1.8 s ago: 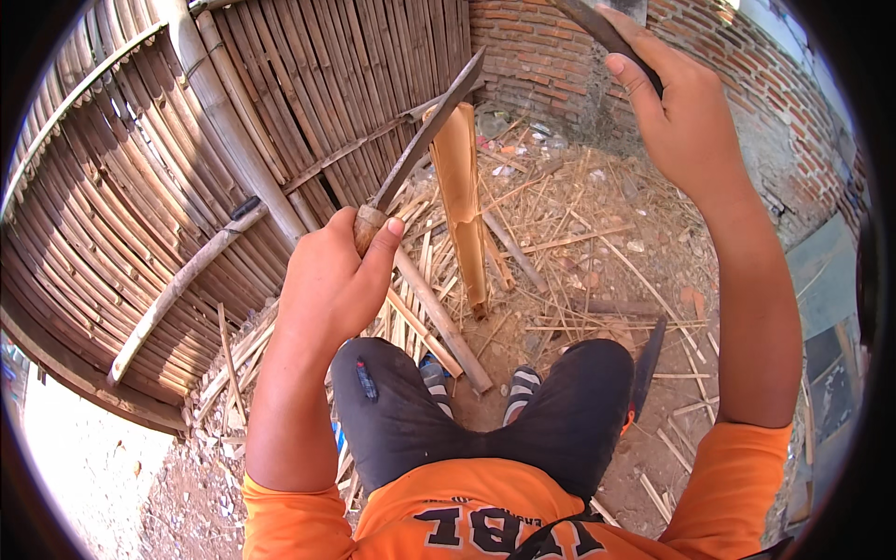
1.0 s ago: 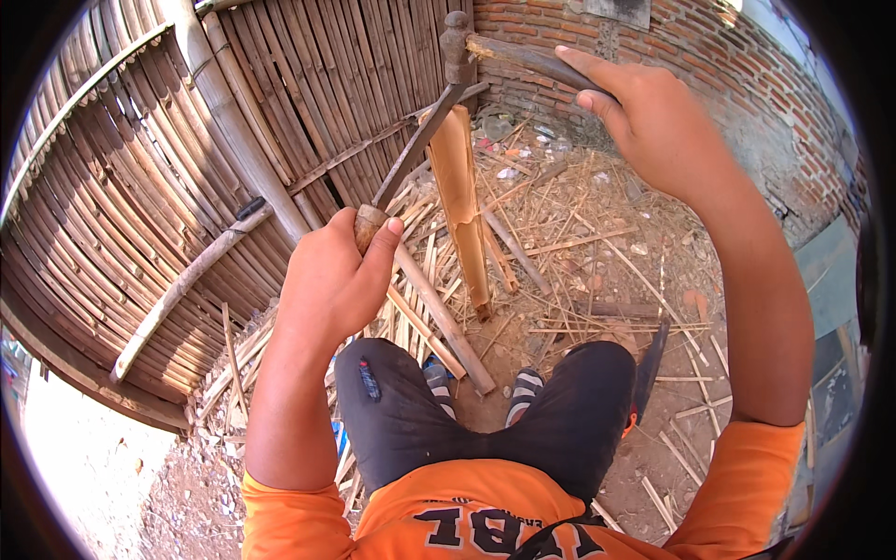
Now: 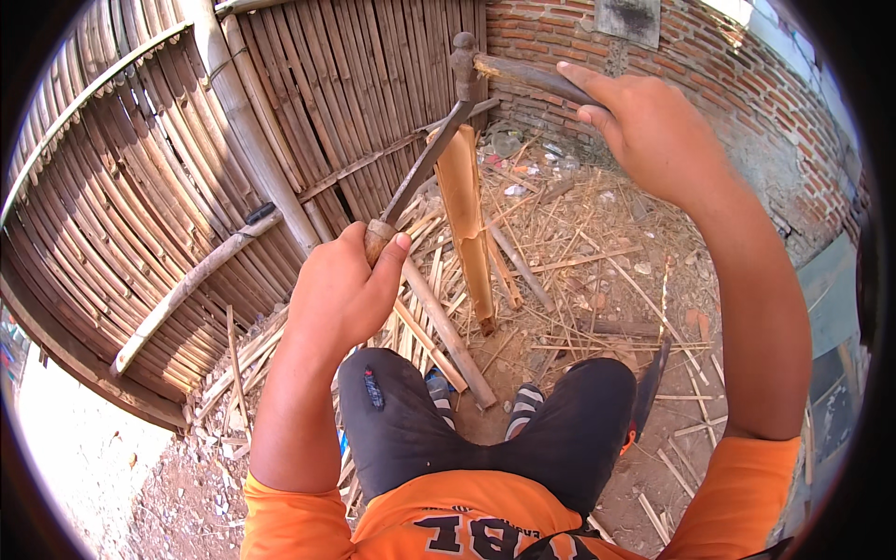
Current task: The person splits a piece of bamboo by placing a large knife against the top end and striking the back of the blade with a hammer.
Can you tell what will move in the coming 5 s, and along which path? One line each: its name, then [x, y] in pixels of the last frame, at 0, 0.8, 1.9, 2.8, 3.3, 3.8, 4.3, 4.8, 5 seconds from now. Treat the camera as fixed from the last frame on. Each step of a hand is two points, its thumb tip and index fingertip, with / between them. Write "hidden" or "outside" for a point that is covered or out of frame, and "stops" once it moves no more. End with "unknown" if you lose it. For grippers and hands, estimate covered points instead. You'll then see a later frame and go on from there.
large knife with wooden handle: [424, 162] [424, 168] [430, 180] [437, 186] [426, 181] stops
hammer with dark handle: [535, 76] [579, 24] [562, 41] [557, 51] [538, 107] [543, 48] [546, 110] [587, 50] [547, 104]
left hand: [400, 240]/[364, 254] [400, 243]/[365, 258] [405, 249]/[366, 269] [410, 257]/[369, 279] [400, 254]/[363, 270] [403, 257]/[365, 270] [405, 252]/[367, 269] [404, 249]/[364, 256] [401, 251]/[361, 257]
right hand: [593, 104]/[578, 68] [605, 67]/[598, 33] [597, 103]/[588, 72] [602, 96]/[591, 62] [591, 129]/[579, 89] [594, 88]/[579, 56] [591, 136]/[580, 102] [633, 95]/[618, 54] [593, 133]/[580, 96]

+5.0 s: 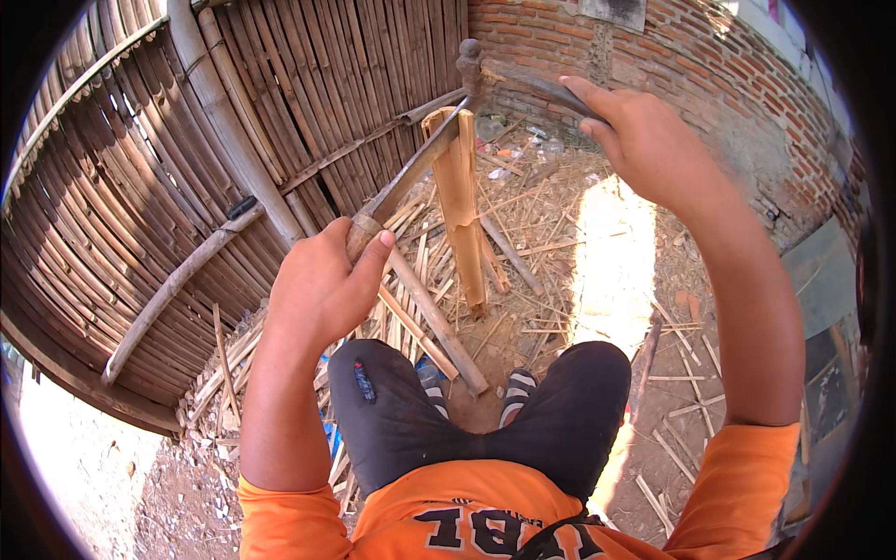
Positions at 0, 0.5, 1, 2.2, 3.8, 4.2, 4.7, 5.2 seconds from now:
large knife with wooden handle: [416, 165] [416, 168] [413, 169] [403, 157] [399, 136] [431, 147] [447, 151] [442, 154]
hammer with dark handle: [536, 84] [573, 14] [534, 94] [514, 188] [566, 173] [675, 40] [673, 11] [582, 106]
split half-round bamboo piece: [461, 213] [461, 213] [461, 213] [460, 204] [457, 185] [474, 199] [489, 207] [484, 209]
left hand: [386, 240]/[344, 247] [385, 243]/[347, 256] [384, 241]/[346, 258] [353, 203]/[321, 208] [360, 206]/[331, 191] [386, 212]/[353, 207] [401, 216]/[362, 215] [398, 219]/[361, 217]
right hand: [585, 113]/[570, 75] [601, 58]/[593, 22] [593, 106]/[584, 75] [478, 223]/[485, 222] [555, 196]/[555, 210] [699, 91]/[693, 103] [671, 56]/[683, 75] [614, 116]/[634, 121]

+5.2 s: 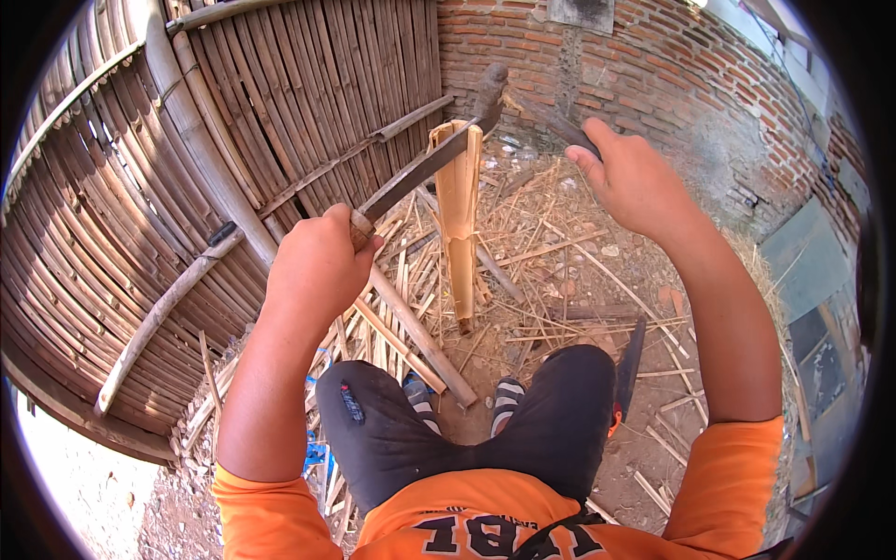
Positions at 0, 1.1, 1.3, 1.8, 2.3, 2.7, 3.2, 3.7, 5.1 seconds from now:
large knife with wooden handle: [413, 175] [418, 173] [425, 174] [425, 176] [410, 177] [416, 187] [419, 197] [414, 201] [399, 199]
hammer with dark handle: [549, 118] [559, 65] [577, 41] [596, 54] [539, 101] [546, 92] [597, 55] [539, 132] [503, 135]
split half-round bamboo piece: [458, 227] [459, 223] [464, 224] [462, 227] [449, 224] [454, 226] [457, 230] [450, 230] [437, 225]
left hand: [374, 242]/[338, 242] [376, 243]/[344, 240] [375, 243]/[345, 241] [379, 246]/[346, 246] [363, 248]/[334, 248] [368, 253]/[339, 249] [373, 262]/[346, 259] [367, 266]/[345, 262] [356, 262]/[332, 260]
right hand: [581, 126]/[602, 128] [583, 88]/[596, 81] [594, 71]/[601, 59] [602, 96]/[618, 104] [571, 121]/[582, 109] [572, 113]/[597, 115] [601, 97]/[616, 115] [563, 146]/[583, 153] [530, 152]/[555, 155]

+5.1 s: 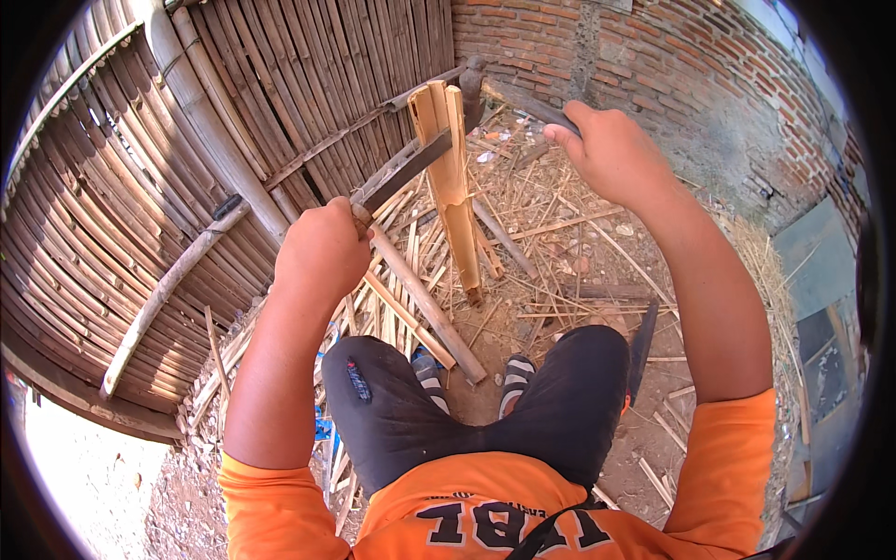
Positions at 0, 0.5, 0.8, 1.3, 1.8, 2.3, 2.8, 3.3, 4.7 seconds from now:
large knife with wooden handle: [412, 167] [407, 170] [411, 171] [414, 175] [416, 176] [420, 179] stops
hammer with dark handle: [525, 102] [566, 45] [528, 109] [565, 61] [596, 49] [527, 141] [537, 110] [578, 58] [617, 71]
right hand: [554, 122]/[580, 126] [584, 73]/[607, 80] [551, 130]/[577, 138] [581, 93]/[597, 109] [594, 84]/[609, 107] [547, 144]/[574, 156] [558, 134]/[581, 144] [590, 94]/[606, 119] [603, 126]/[597, 145]

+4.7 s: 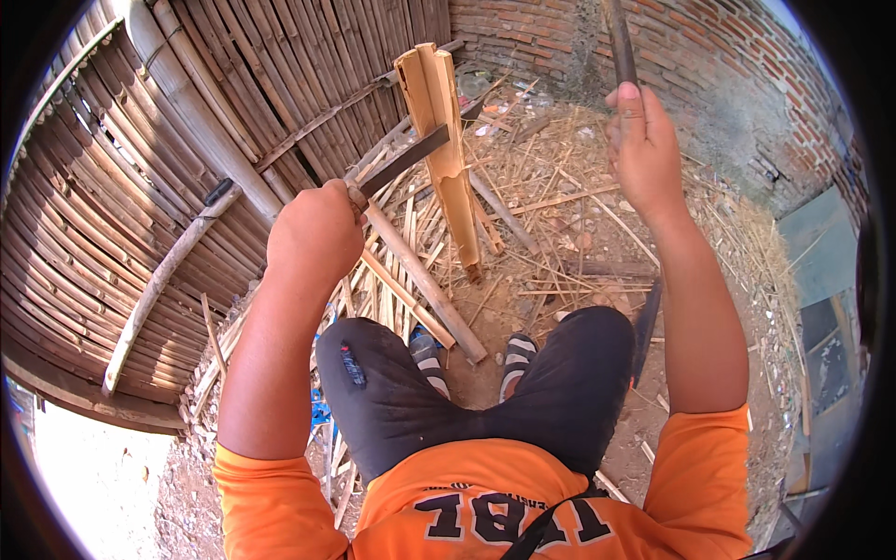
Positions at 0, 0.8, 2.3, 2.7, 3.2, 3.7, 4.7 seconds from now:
large knife with wooden handle: [410, 157] [413, 159] [441, 171] [440, 169] [426, 167] [425, 167] [443, 161]
hammer with dark handle: [619, 35] [605, 33] [537, 142] [555, 144] [570, 124] [585, 83] [593, 85]
split half-round bamboo piece: [447, 165] [448, 168] [478, 170] [475, 169] [463, 169] [458, 168] [474, 163]
left hand: [356, 220]/[333, 212] [356, 223]/[336, 216] [378, 221]/[359, 214] [381, 222]/[360, 214] [370, 220]/[353, 213] [370, 224]/[351, 214] [385, 219]/[368, 210]
right hand: [604, 93]/[598, 114] [615, 93]/[619, 125] [568, 168]/[584, 191] [582, 178]/[597, 200] [600, 162]/[613, 184] [613, 136]/[619, 167] [602, 132]/[613, 161]

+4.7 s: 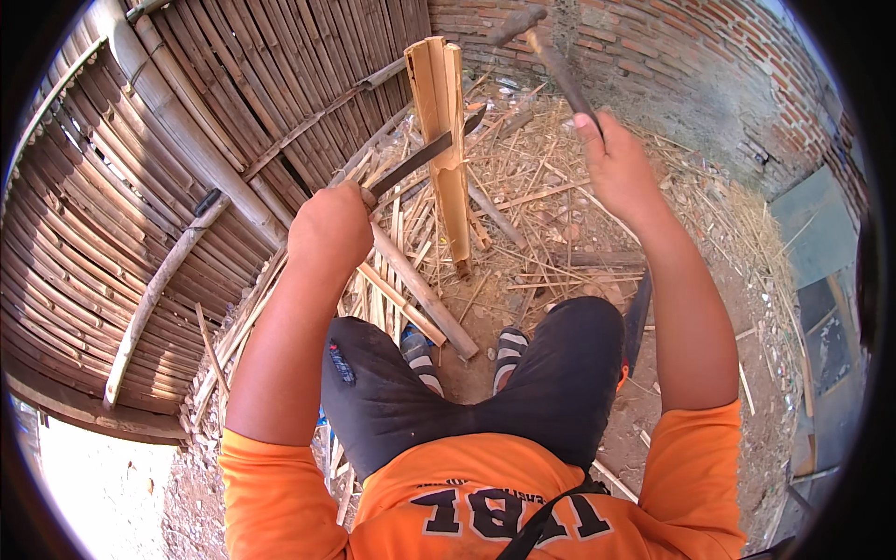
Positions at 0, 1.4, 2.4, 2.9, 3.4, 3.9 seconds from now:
large knife with wooden handle: [417, 160] [420, 165] [416, 172] [422, 173] [428, 178] [427, 182]
hammer with dark handle: [561, 73] [526, 144] [511, 142] [524, 157] [521, 136] [531, 127]
left hand: [363, 219]/[347, 211] [360, 223]/[355, 216] [365, 228]/[352, 221] [369, 230]/[358, 221] [372, 236]/[357, 229] [372, 240]/[359, 233]
right hand: [572, 119]/[588, 148] [558, 164]/[573, 188] [537, 169]/[561, 192] [553, 186]/[569, 210] [553, 170]/[570, 193] [561, 170]/[576, 190]

